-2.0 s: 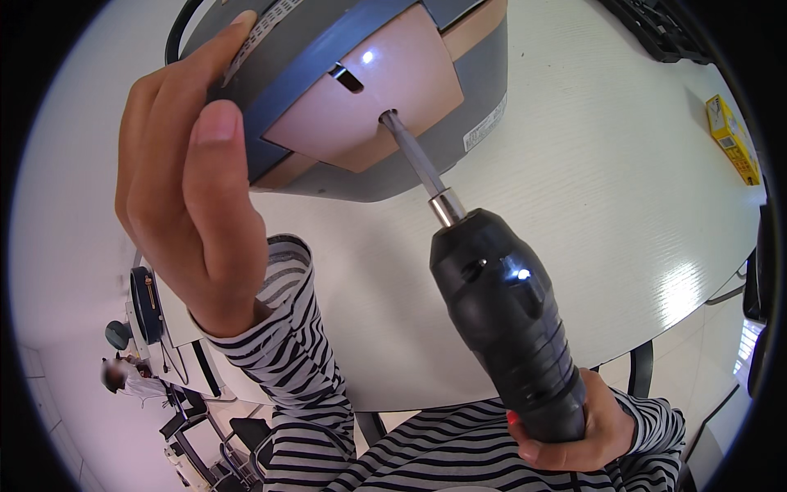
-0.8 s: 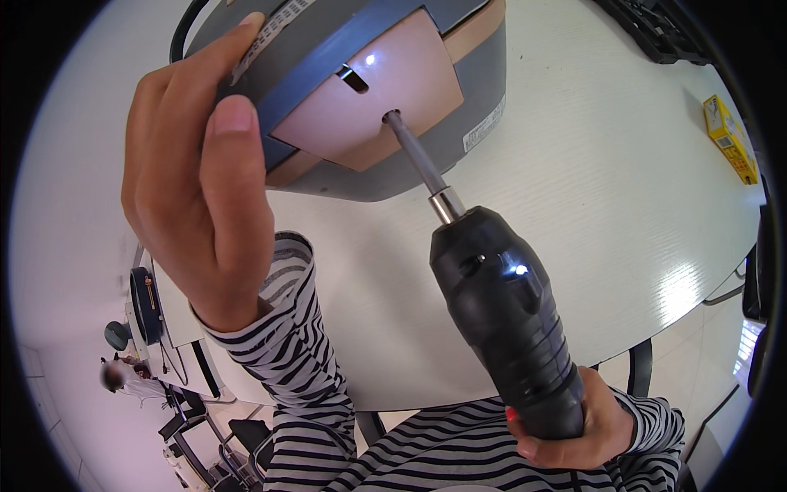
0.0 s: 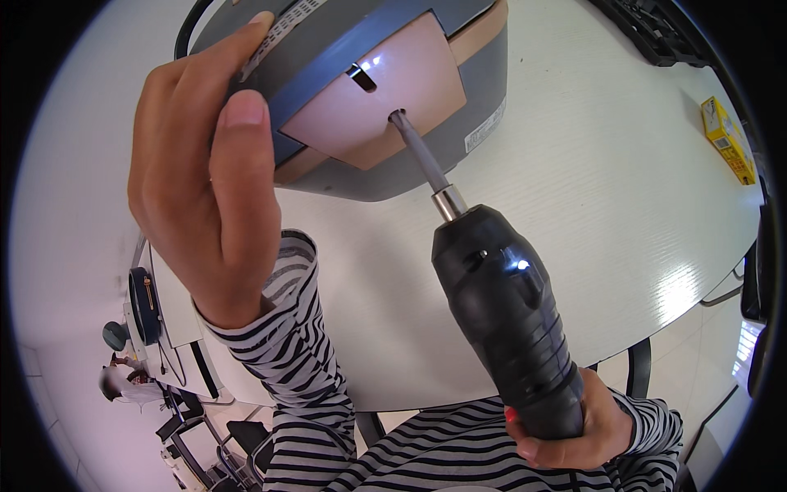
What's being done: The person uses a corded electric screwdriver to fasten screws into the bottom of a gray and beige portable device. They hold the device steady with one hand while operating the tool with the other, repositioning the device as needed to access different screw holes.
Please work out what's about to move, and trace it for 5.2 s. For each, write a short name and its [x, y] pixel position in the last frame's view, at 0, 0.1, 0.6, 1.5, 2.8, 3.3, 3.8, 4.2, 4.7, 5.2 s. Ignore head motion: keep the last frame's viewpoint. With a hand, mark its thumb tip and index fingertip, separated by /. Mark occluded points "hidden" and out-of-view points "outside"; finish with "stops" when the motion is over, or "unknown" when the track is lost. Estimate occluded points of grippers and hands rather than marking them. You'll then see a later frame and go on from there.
left hand: [220, 107]/[252, 37] [223, 109]/[255, 38] [228, 99]/[264, 32] [221, 106]/[259, 35] [232, 96]/[265, 37] [255, 102]/[261, 35] [250, 105]/[255, 40] stops

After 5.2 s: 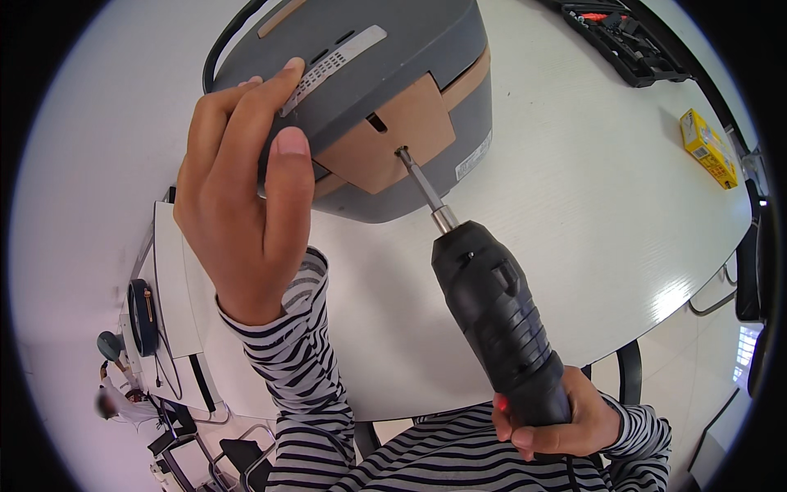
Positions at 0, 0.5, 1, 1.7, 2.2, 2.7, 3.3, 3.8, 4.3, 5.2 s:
right hand: [518, 447]/[498, 402] [515, 447]/[499, 403] [512, 442]/[498, 404] [511, 448]/[504, 415] [508, 450]/[503, 407] [508, 447]/[502, 407] [510, 447]/[504, 418] [508, 449]/[501, 416] [508, 449]/[499, 414] unknown

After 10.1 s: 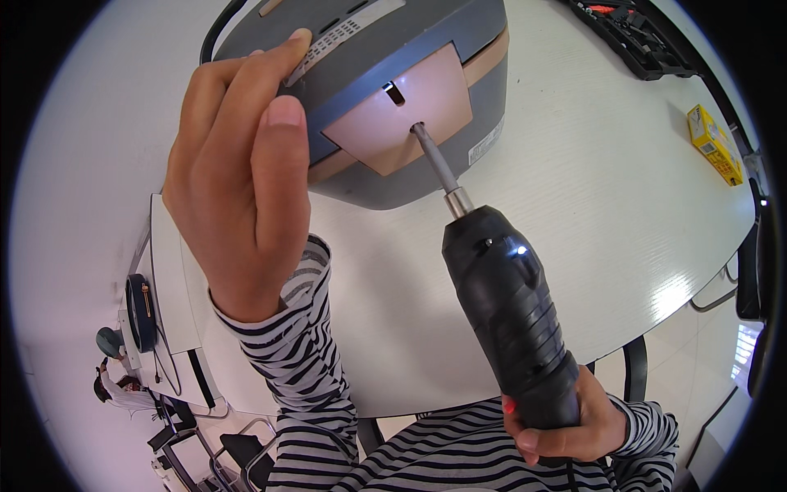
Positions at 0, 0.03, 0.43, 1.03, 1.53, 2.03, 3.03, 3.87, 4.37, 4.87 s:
black electric screwdriver: [508, 303] [508, 303] [508, 301] [508, 301] [509, 301] [509, 301] [513, 301] [536, 295] stops
right hand: [518, 447]/[508, 412] [518, 447]/[508, 412] [519, 447]/[507, 411] [519, 446]/[507, 409] [520, 446]/[510, 411] [523, 447]/[510, 411] [528, 443]/[512, 404] [528, 433]/[514, 393] [529, 432]/[513, 390] unknown

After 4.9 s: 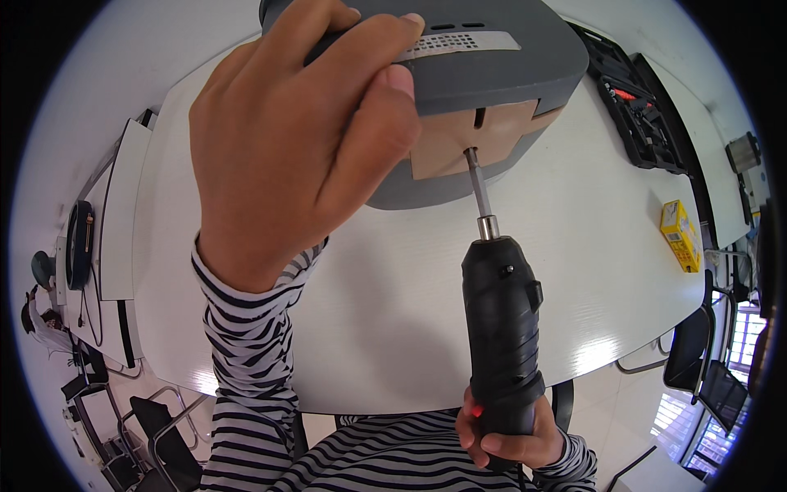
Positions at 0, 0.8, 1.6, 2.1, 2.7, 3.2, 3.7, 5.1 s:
black electric screwdriver: [502, 323] [499, 323] [492, 318] [483, 318] [485, 319] [482, 318] stops
left hand: [375, 64]/[418, 30] [400, 69]/[424, 26] [396, 68]/[422, 26] [382, 70]/[405, 28] [382, 72]/[407, 27] [380, 69]/[404, 29] stops

